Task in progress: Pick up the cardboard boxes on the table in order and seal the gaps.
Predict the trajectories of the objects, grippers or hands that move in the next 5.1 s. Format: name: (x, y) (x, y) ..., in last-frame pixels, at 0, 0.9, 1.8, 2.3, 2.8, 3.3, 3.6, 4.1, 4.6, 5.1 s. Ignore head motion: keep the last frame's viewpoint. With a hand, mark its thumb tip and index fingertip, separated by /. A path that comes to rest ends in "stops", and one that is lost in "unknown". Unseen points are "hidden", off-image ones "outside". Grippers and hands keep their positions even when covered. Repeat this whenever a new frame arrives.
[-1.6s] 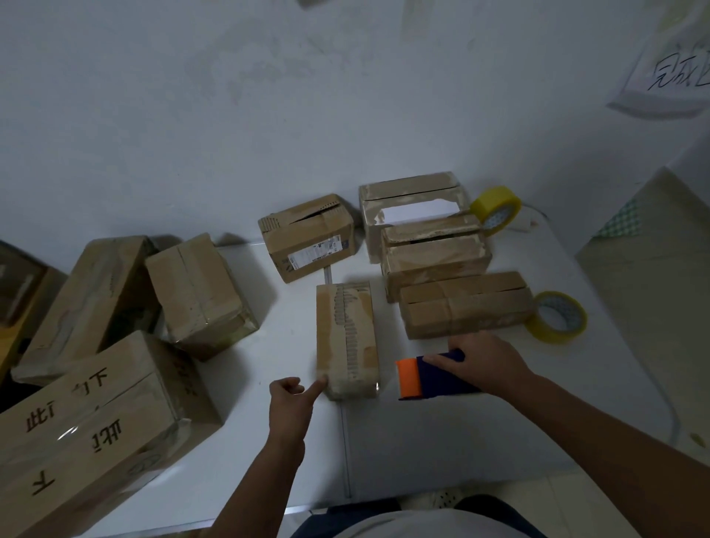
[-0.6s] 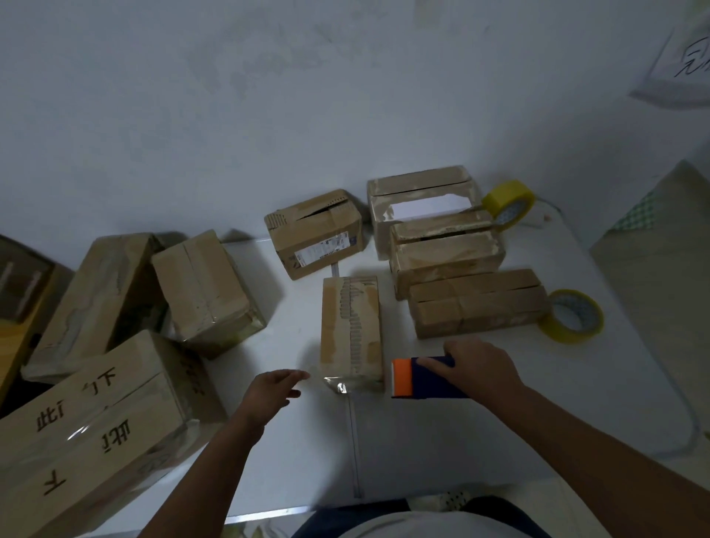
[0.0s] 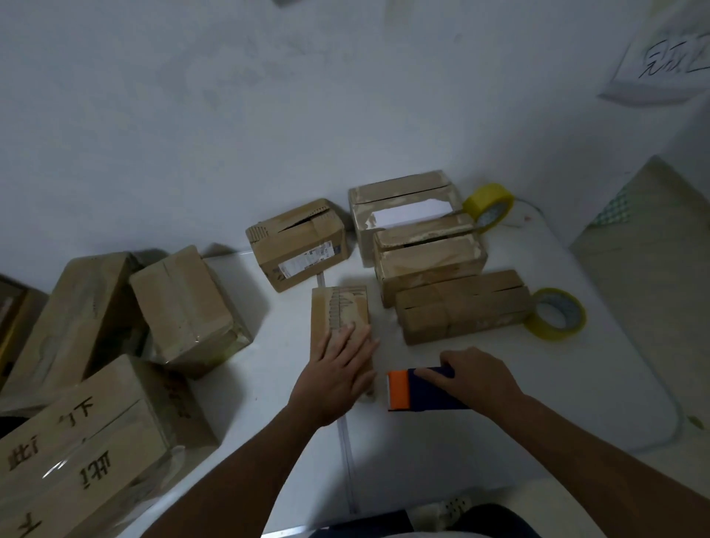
small narrow cardboard box with torn strip: (341, 333) (330, 337) (327, 337) (327, 338) (329, 342) stops
orange and blue tape dispenser: (430, 389) (446, 382) (470, 368) (467, 373) stops
left hand: (370, 373)/(373, 340) (372, 371)/(372, 371) (370, 369)/(370, 370) (371, 367)/(373, 361) (369, 389)/(358, 347) (380, 390)/(361, 352) (372, 389)/(358, 345) (369, 390)/(359, 346) (369, 392)/(359, 347) (366, 399)/(363, 347)
right hand: (418, 367)/(450, 374) (443, 367)/(452, 353) (462, 388)/(459, 375) (394, 366)/(393, 380) (404, 368)/(401, 379) (397, 358)/(395, 371) (385, 355)/(386, 368) (370, 355)/(371, 367) (390, 389)/(379, 363) (376, 400)/(377, 360)

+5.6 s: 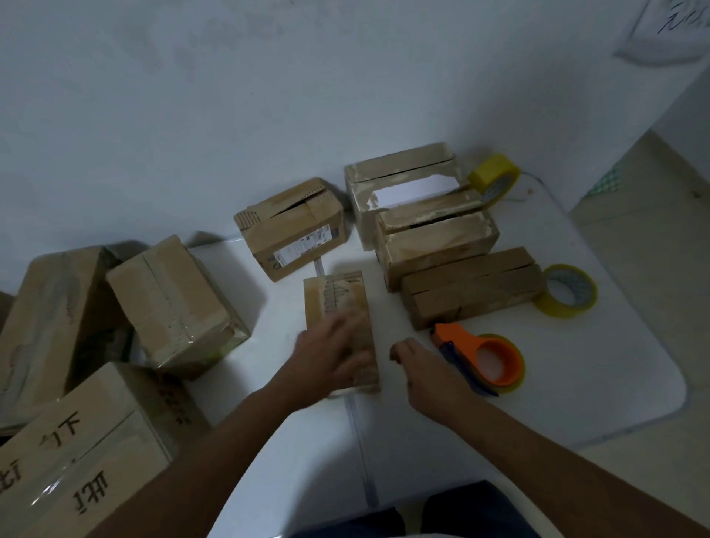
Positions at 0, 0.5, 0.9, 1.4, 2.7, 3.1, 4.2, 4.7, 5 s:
small narrow cardboard box with torn strip: (339, 331) (346, 332) (351, 335) (352, 331) (352, 332) (350, 334) (313, 332) (304, 341) (317, 335)
left hand: (368, 353)/(364, 313) (275, 388)/(307, 390) (291, 392)/(299, 392) (317, 379)/(322, 381) (326, 399)/(326, 340) (336, 403)/(322, 336) (323, 362)/(309, 321) (324, 361)/(322, 329) (357, 380)/(345, 332)
right hand: (412, 373)/(391, 356) (330, 393)/(329, 342) (332, 396)/(334, 345) (332, 394)/(334, 344) (333, 395)/(337, 348) (331, 393)/(332, 351) (332, 306)/(336, 271) (382, 346)/(372, 335) (464, 363)/(482, 366)

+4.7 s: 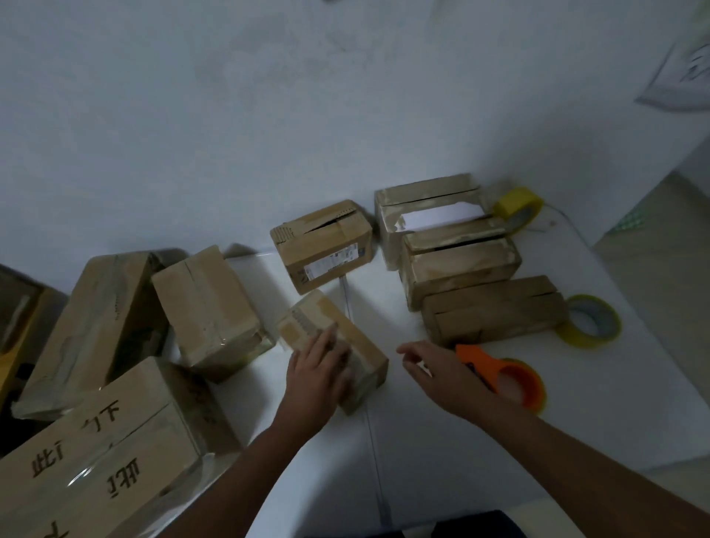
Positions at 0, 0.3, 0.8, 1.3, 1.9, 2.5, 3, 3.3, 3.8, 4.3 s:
small narrow cardboard box with torn strip: (331, 349) (343, 345) (381, 354) (386, 351) (386, 351) (386, 351) (386, 351) (386, 351) (386, 351) (378, 348)
orange and blue tape dispenser: (505, 378) (498, 380) (504, 382) (517, 392) (478, 395) (468, 393) (499, 385) (497, 379) (485, 376) (461, 404)
left hand: (350, 369)/(348, 339) (379, 392)/(371, 344) (384, 412)/(400, 371) (420, 366)/(422, 350) (424, 377)/(432, 382) (403, 384)/(417, 383) (339, 405)/(346, 407) (346, 408)/(350, 409) (370, 394)/(352, 403) (348, 382)/(328, 380)
right hand: (406, 360)/(397, 349) (486, 386)/(504, 390) (508, 397)/(510, 397) (531, 372)/(532, 380) (485, 363)/(488, 380) (466, 368)/(488, 386) (484, 358)/(521, 372) (481, 353)/(512, 365) (464, 351)/(499, 361) (452, 378)/(484, 392)

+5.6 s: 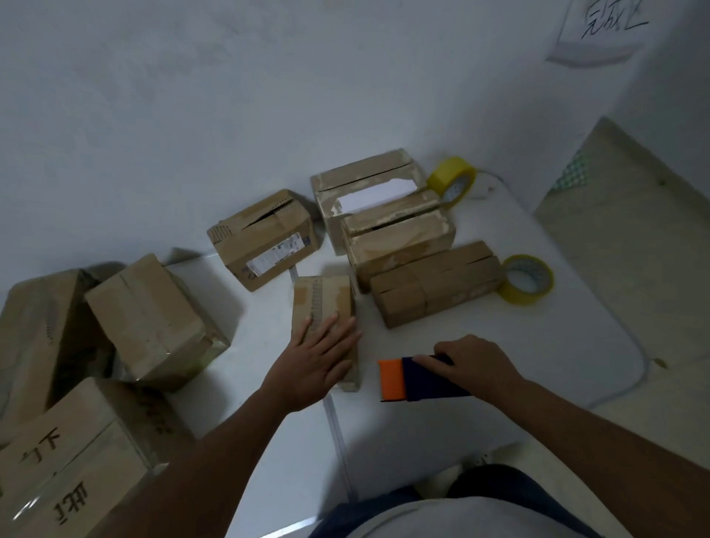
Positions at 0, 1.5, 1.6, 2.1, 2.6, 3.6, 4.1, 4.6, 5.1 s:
small narrow cardboard box with torn strip: (325, 327) (318, 333) (316, 333) (312, 338) (309, 340) (305, 329) (303, 334) stops
orange and blue tape dispenser: (425, 378) (451, 333) (447, 340) (451, 346) stops
left hand: (347, 360)/(356, 331) (349, 364)/(356, 358) (349, 363)/(356, 357) (346, 356)/(352, 334) (354, 387)/(347, 340) (348, 387)/(347, 340) stops
right hand: (416, 355)/(450, 368) (457, 344)/(458, 335) (456, 357)/(454, 340) (375, 362)/(373, 369) (375, 360)/(375, 369) (354, 348)/(356, 359) (380, 371)/(362, 359) (367, 376)/(350, 347) (348, 387)/(343, 344)

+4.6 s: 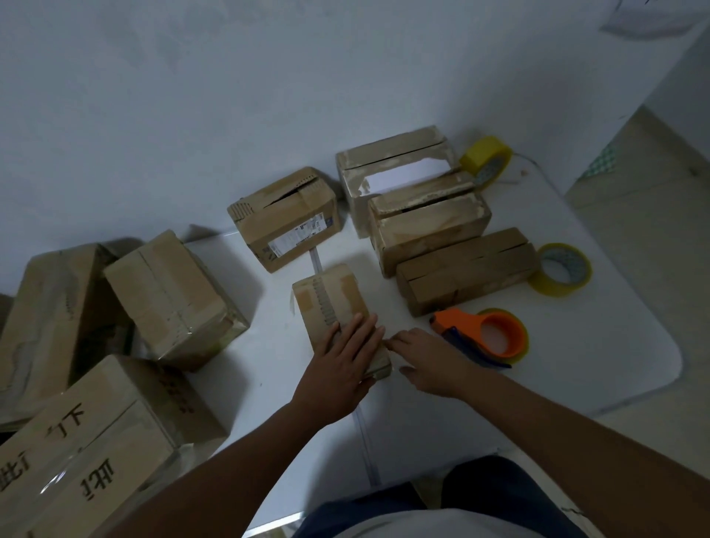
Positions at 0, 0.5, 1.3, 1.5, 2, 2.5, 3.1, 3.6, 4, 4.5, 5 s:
small narrow cardboard box with torn strip: (338, 321) (341, 321) (346, 327) (356, 328) (363, 331) (363, 327) (364, 327) (363, 328) (362, 336) stops
left hand: (375, 378)/(377, 328) (375, 377)/(372, 327) (284, 384)/(313, 385) (305, 387)/(317, 384) (319, 380)/(323, 382) (333, 372)/(338, 370) (319, 386)/(332, 371) (343, 387)/(339, 339) (326, 363)/(311, 325) (340, 310)/(332, 297) (310, 323)/(307, 307)
right hand: (395, 365)/(378, 334) (377, 375)/(371, 331) (337, 384)/(329, 336) (344, 384)/(341, 338) (350, 385)/(345, 342) (350, 383)/(344, 341) (350, 383)/(345, 341) (353, 386)/(346, 343) (363, 394)/(345, 350) (372, 397)/(349, 354) (375, 394)/(345, 355)

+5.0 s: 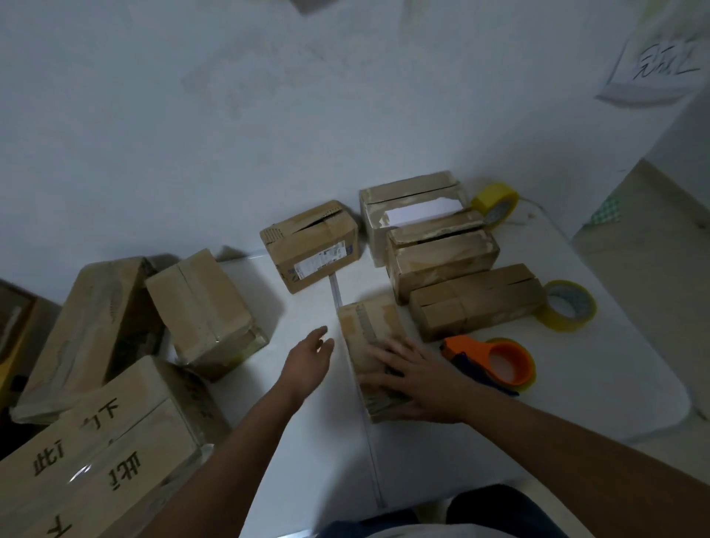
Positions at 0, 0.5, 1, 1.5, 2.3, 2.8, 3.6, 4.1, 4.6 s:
small narrow cardboard box with torn strip: (379, 355) (379, 352) (317, 335) (274, 293) (281, 305) stops
small cardboard box with printed shipping label: (311, 244) (311, 244) (311, 244) (311, 244) (308, 235) (308, 201) (375, 348) (386, 380) (383, 379)
left hand: (331, 337)/(327, 324) (421, 404)/(407, 340) (362, 347)/(341, 309) (322, 308)/(305, 278) (263, 236)/(262, 241) (256, 203)/(263, 206) (317, 334)/(313, 334) (355, 385)/(362, 355) (359, 383)/(361, 358)
right hand: (388, 409)/(361, 369) (454, 364)/(444, 345) (427, 341)/(416, 338) (369, 290)/(360, 284) (333, 225)/(338, 220) (329, 175)/(336, 145) (415, 350)/(422, 329) (474, 358)/(478, 366) (484, 375)/(492, 375)

